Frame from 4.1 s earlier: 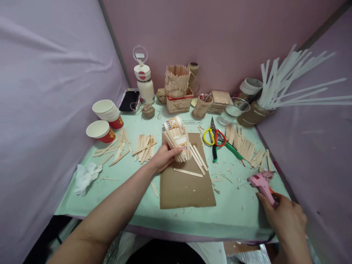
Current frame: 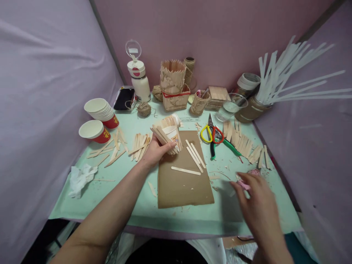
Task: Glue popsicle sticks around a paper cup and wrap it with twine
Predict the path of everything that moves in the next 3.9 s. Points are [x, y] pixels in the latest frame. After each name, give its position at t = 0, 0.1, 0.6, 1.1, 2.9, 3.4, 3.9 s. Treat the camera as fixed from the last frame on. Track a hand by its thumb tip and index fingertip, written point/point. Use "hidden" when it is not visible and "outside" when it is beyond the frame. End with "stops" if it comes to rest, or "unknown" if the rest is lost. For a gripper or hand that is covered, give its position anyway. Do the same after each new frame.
paper cup covered with popsicle sticks: [168, 137] [168, 137] [169, 137] [171, 138] [175, 140] [174, 139] [179, 142]
pink hot glue gun: [246, 186] [253, 190] stops
wooden popsicle stick: [186, 171] [186, 171] [180, 164] [184, 136] [184, 146] [181, 144] [185, 145]
left hand: [176, 143]/[170, 130] [176, 143]/[170, 130] [177, 142]/[169, 130] [183, 147]/[174, 133] [188, 153]/[178, 138] [186, 151]/[175, 136] [188, 156]/[178, 137]
right hand: [231, 181]/[234, 175] [205, 176]/[203, 175] [194, 165]/[194, 170] [190, 146]/[192, 148] [185, 151]/[185, 151] [187, 154]/[182, 148] [192, 150]/[190, 145]

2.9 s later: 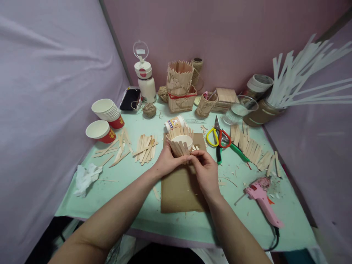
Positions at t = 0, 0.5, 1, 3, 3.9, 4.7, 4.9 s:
wooden popsicle stick: [191, 153] [190, 151] [195, 153] [199, 154] [185, 145] stops
left hand: [193, 157]/[183, 141] [191, 155]/[180, 138] [193, 160]/[183, 140] [196, 163]/[186, 145] [184, 145]/[176, 136] stops
right hand: [190, 155]/[190, 155] [192, 158]/[187, 152] [197, 154]/[196, 149] [202, 156]/[199, 148] [193, 157]/[186, 149] stops

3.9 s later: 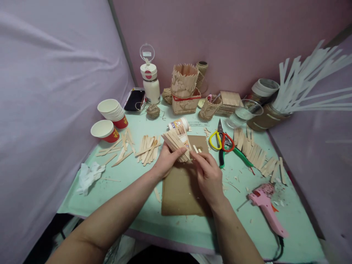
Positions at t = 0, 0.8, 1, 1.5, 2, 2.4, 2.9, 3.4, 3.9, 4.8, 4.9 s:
paper cup covered with popsicle sticks: [178, 144] [179, 145] [178, 145] [178, 144] [178, 143] [178, 142] [179, 142] [179, 142] [181, 143] [192, 151] [192, 151]
wooden popsicle stick: [189, 147] [189, 148] [189, 148] [185, 146] [183, 144] [183, 144] [183, 144] [183, 144] [193, 152] [198, 160] [198, 160]
left hand: [187, 147]/[179, 137] [188, 148]/[182, 137] [188, 148]/[181, 137] [189, 149]/[182, 137] [190, 149]/[181, 137] [190, 150]/[179, 137] [190, 151]/[180, 137] [190, 151]/[179, 137] [192, 155]/[182, 140] [196, 167]/[192, 146] [197, 166]/[192, 146]
right hand: [196, 160]/[189, 151] [198, 160]/[190, 151] [198, 160]/[189, 151] [196, 161]/[187, 150] [195, 162]/[187, 151] [195, 161]/[187, 151] [195, 162]/[186, 151] [195, 163]/[186, 151] [196, 159]/[194, 153] [201, 158]/[199, 161] [202, 158]/[199, 161]

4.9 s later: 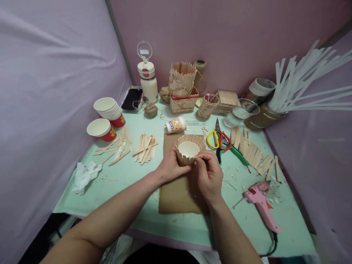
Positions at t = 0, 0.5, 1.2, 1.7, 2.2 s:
paper cup covered with popsicle sticks: [189, 150] [189, 149] [178, 146] [177, 145] [174, 137]
wooden popsicle stick: [195, 159] [195, 158] [189, 147] [189, 147] hidden
left hand: [194, 165]/[189, 145] [194, 164]/[185, 142] [184, 149]/[180, 136] [186, 151]/[183, 140] [187, 152]/[180, 143]
right hand: [199, 157]/[196, 160] [199, 157]/[196, 155] [194, 158]/[193, 156] [191, 159]/[189, 158] [206, 155]/[206, 158]

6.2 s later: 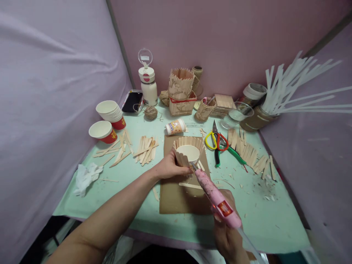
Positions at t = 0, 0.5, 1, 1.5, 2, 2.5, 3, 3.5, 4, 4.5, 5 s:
paper cup covered with popsicle sticks: [188, 153] [188, 153] [188, 153] [188, 153] [186, 151] [179, 145] [179, 144] [176, 142] [178, 145] [181, 151] [182, 153]
pink hot glue gun: [217, 199] [217, 198] [217, 198] [217, 197] [240, 194] [256, 190] [257, 196] stops
wooden popsicle stick: [192, 186] [192, 186] [192, 186] [192, 186] [192, 186] [192, 186] [194, 185] [206, 181] [191, 158] [187, 153] [185, 153]
left hand: [194, 173]/[192, 164] [195, 174]/[189, 166] [194, 173]/[190, 166] [194, 173]/[189, 166] [195, 168]/[191, 154] [190, 159]/[185, 146] [190, 159]/[186, 146] [186, 154]/[180, 142] [187, 155]/[183, 141] stops

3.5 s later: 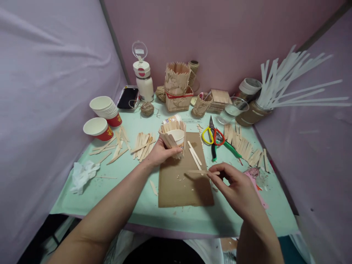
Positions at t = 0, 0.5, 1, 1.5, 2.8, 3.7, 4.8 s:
paper cup covered with popsicle sticks: [173, 137] [176, 140] [178, 147] [180, 148] [178, 145] [175, 139] [175, 140]
wooden popsicle stick: [202, 172] [188, 151] [184, 146] [182, 147] [180, 144] [179, 142] [178, 141]
right hand: [210, 172]/[210, 175] [200, 140]/[197, 144] [185, 130]/[185, 132] [182, 132]/[183, 134] [183, 132]/[177, 130] [179, 139]/[181, 142] [178, 136]/[180, 140]

